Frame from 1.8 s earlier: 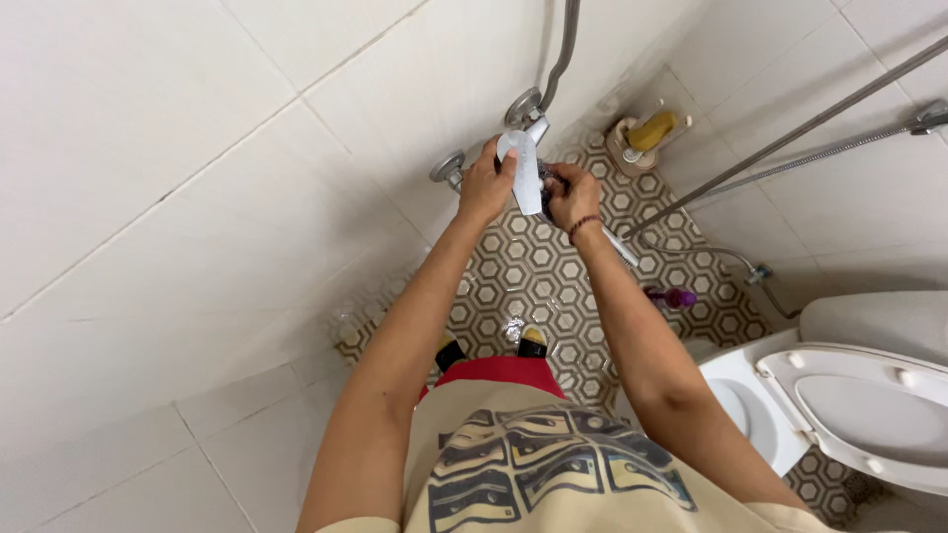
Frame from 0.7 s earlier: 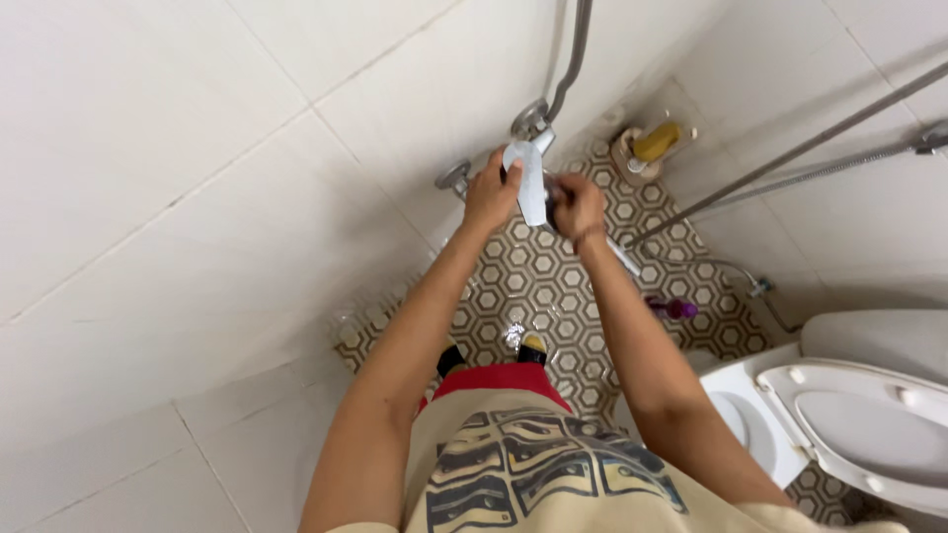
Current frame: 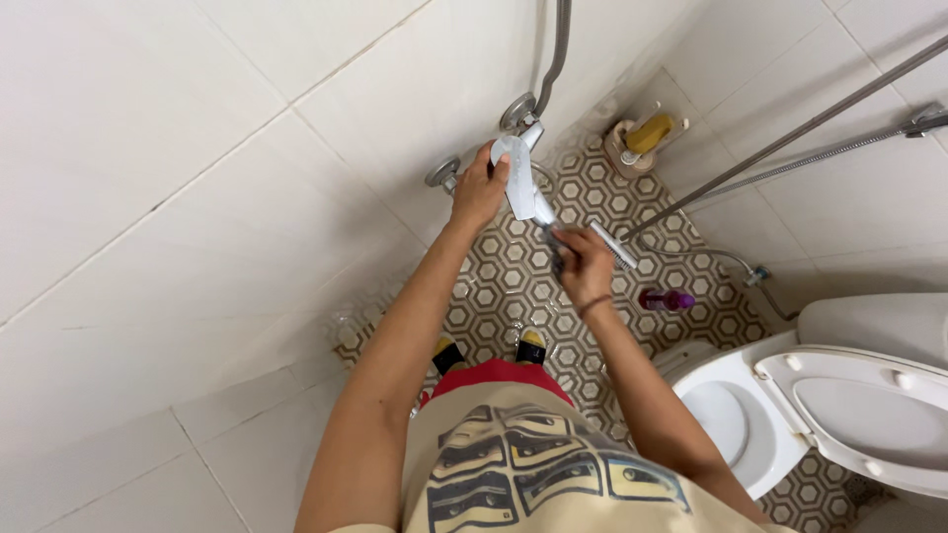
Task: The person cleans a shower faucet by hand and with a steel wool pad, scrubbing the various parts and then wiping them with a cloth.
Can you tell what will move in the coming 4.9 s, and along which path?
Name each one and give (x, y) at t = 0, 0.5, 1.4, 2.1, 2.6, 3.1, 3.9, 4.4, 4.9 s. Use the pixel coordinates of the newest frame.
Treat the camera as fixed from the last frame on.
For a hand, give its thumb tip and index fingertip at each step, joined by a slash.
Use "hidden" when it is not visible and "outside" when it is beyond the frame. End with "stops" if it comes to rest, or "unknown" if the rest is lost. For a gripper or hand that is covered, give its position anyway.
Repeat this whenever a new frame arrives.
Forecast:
dark steel wool pad: (558, 250) (550, 208) (538, 181) (535, 197) (531, 188) (546, 234) (571, 245) (542, 180) (537, 203)
left hand: (506, 158)/(496, 141) (492, 203)/(488, 168) (518, 203)/(513, 191) (523, 196)/(515, 192) (515, 193)/(506, 191) (523, 198)/(512, 200) (507, 239)/(494, 218) (520, 193)/(518, 181) (524, 193)/(519, 191)
right hand: (566, 252)/(558, 236) (552, 203)/(554, 180) (542, 180)/(533, 165) (541, 190)/(531, 175) (532, 180)/(531, 171) (549, 227)/(544, 212) (582, 237)/(584, 219) (537, 162)/(543, 157) (546, 183)/(546, 176)

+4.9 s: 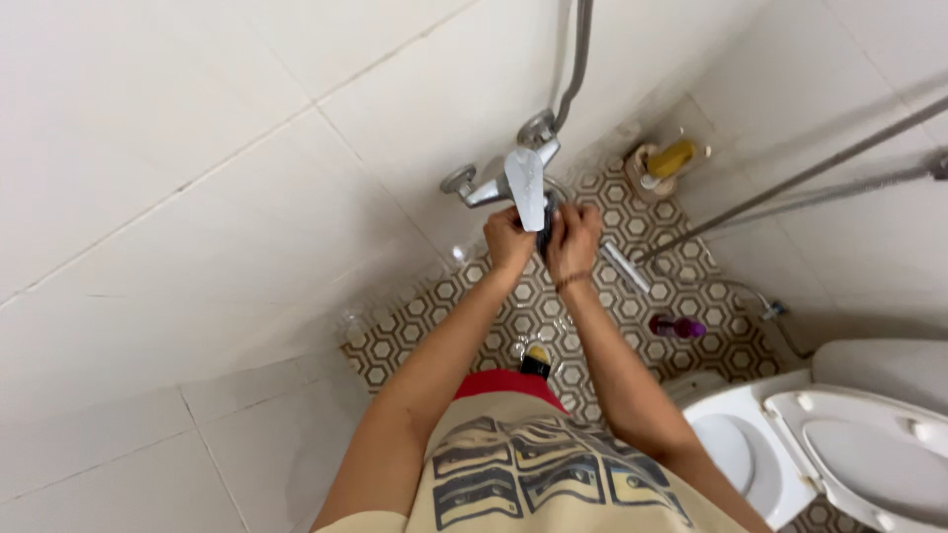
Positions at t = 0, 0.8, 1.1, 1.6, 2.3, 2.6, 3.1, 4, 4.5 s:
dark steel wool pad: (548, 225) (549, 211) (553, 233) (535, 300) (557, 253) (519, 224) (529, 253) (514, 229) (568, 278)
left hand: (535, 215)/(531, 212) (540, 209)/(532, 216) (538, 218)/(534, 214) (523, 277)/(513, 269) (565, 245)/(550, 242) (527, 222)/(515, 225) (541, 242)/(526, 240) (531, 229)/(517, 225) (576, 277)/(555, 261)
right hand: (558, 207)/(558, 200) (554, 209)/(551, 195) (559, 227)/(556, 211) (540, 289)/(542, 273) (609, 266)/(611, 252) (618, 259)/(620, 247) (602, 253)/(602, 240) (592, 263)/(587, 244) (586, 286)/(583, 256)

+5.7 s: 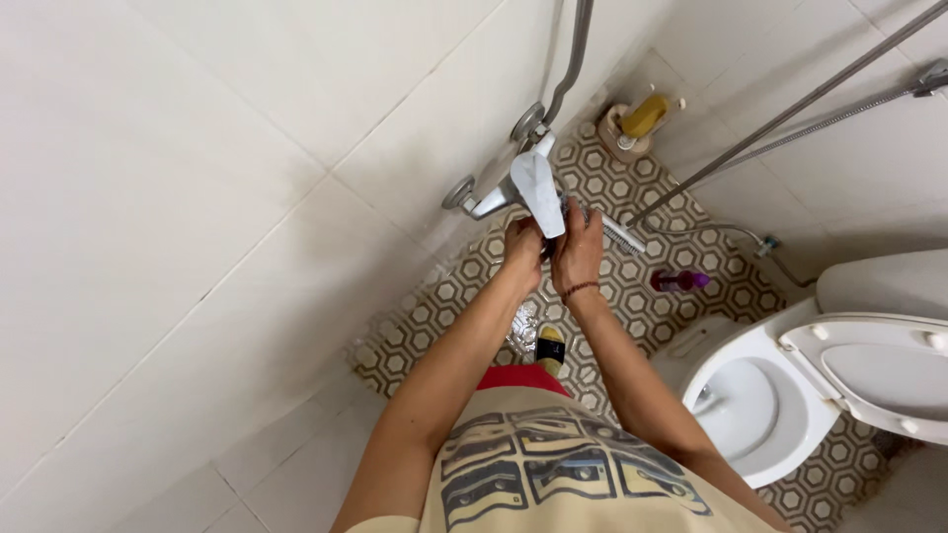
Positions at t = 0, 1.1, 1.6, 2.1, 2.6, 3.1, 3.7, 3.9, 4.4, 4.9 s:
dark steel wool pad: (552, 243) (575, 229) (577, 225) (576, 215) (566, 189) (560, 169) (564, 188) (572, 208) (566, 201) (568, 194)
left hand: (543, 214)/(548, 214) (543, 203)/(528, 204) (546, 212)/(541, 214) (546, 213)/(536, 211) (546, 217)/(543, 211) stops
right hand: (564, 217)/(569, 195) (574, 188)/(553, 201) (571, 188)/(554, 202) (595, 188)/(583, 182) (572, 188)/(570, 170) (568, 178)/(562, 154) (569, 172)/(563, 170) (577, 211)/(577, 187) (573, 188)/(571, 178) (569, 180)/(564, 162)

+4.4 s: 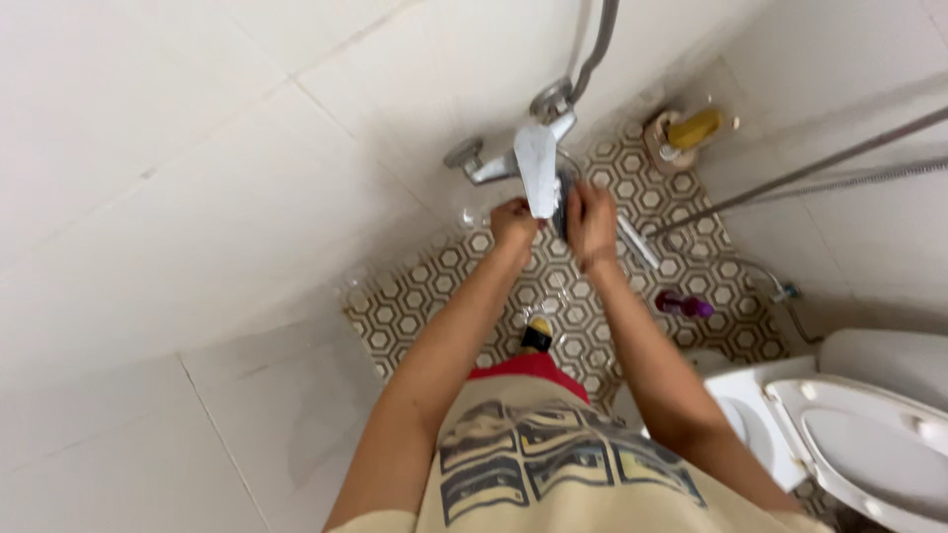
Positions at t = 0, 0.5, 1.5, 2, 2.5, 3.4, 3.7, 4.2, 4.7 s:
dark steel wool pad: (563, 204) (565, 197) (588, 227) (570, 238) (580, 162) (581, 160) (576, 161) (576, 195) (520, 204)
left hand: (538, 215)/(542, 213) (539, 213)/(544, 211) (550, 202)/(539, 201) (554, 200)/(535, 190) (556, 196)/(534, 173) (551, 198)/(544, 178) (548, 194)/(543, 177) (542, 209)/(520, 179) (496, 236)/(515, 238)
right hand: (572, 193)/(573, 182) (569, 183)/(569, 164) (589, 204)/(581, 203) (565, 217)/(563, 211) (567, 157)/(571, 136) (578, 153)/(586, 146) (564, 162)/(570, 149) (576, 188)/(569, 176) (514, 228)/(513, 203)

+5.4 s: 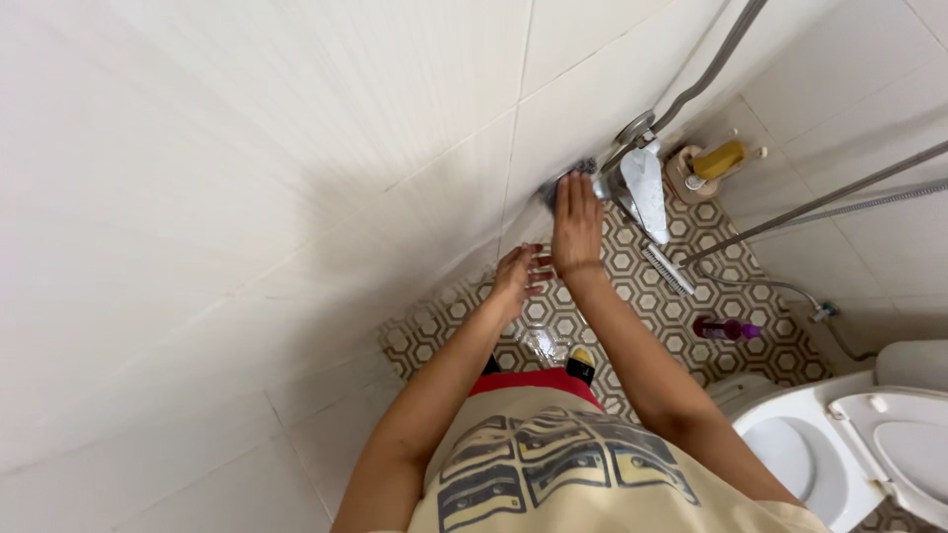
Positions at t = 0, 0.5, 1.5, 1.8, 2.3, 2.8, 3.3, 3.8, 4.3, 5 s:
dark steel wool pad: (569, 184) (596, 182) (579, 224) (583, 229) (584, 230) (581, 214) (568, 191) (558, 199) (557, 207) (543, 232)
left hand: (526, 248)/(543, 253) (512, 250)/(527, 254) (557, 214)/(569, 218) (561, 213)/(570, 219) (553, 214)/(560, 220) (539, 213)/(556, 217) (516, 227)/(538, 230) (525, 211)/(548, 213) (526, 207)/(547, 203) (512, 227)/(516, 231)
right hand: (568, 217)/(569, 182) (601, 217)/(594, 176) (591, 224)/(580, 218) (591, 218)/(583, 211) (593, 219)/(585, 213) (591, 209)/(582, 211) (556, 206)/(571, 179) (562, 205)/(565, 187) (555, 209)/(555, 194) (561, 216)/(552, 210)

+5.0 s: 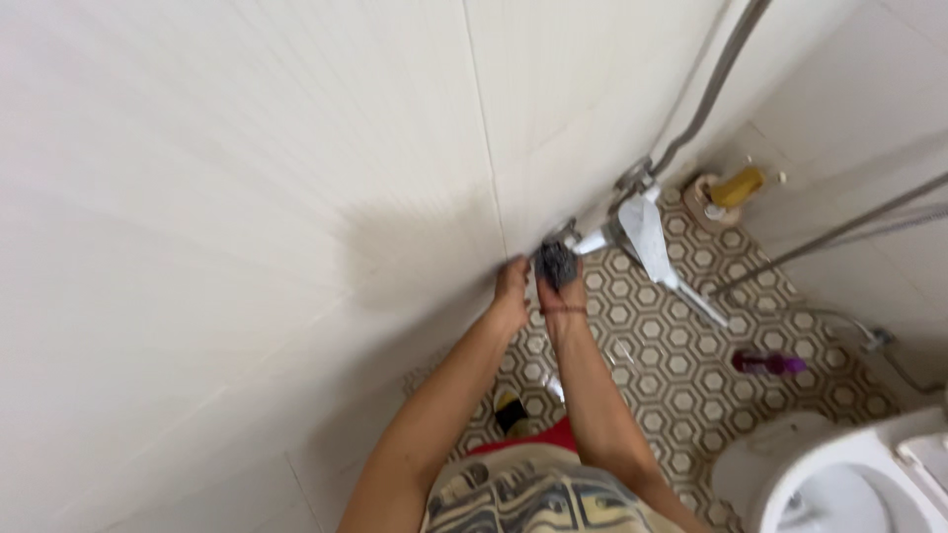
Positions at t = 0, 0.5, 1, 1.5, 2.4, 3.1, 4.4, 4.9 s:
dark steel wool pad: (555, 264) (542, 252) (560, 242) (577, 212) (586, 224) (587, 216) (590, 236) (591, 243)
left hand: (523, 260)/(529, 263) (517, 267)/(525, 268) (536, 250)/(554, 253) (546, 245)/(566, 246) (546, 251)/(561, 252) (565, 236)/(584, 232) (583, 280)/(588, 227) (583, 276)/(589, 221)
right hand: (572, 247)/(563, 241) (550, 249)/(545, 240) (563, 249)/(573, 224) (579, 222)/(589, 206) (598, 248)/(591, 216) (587, 244)/(590, 212) (605, 233)/(587, 222) (603, 233)/(588, 220)

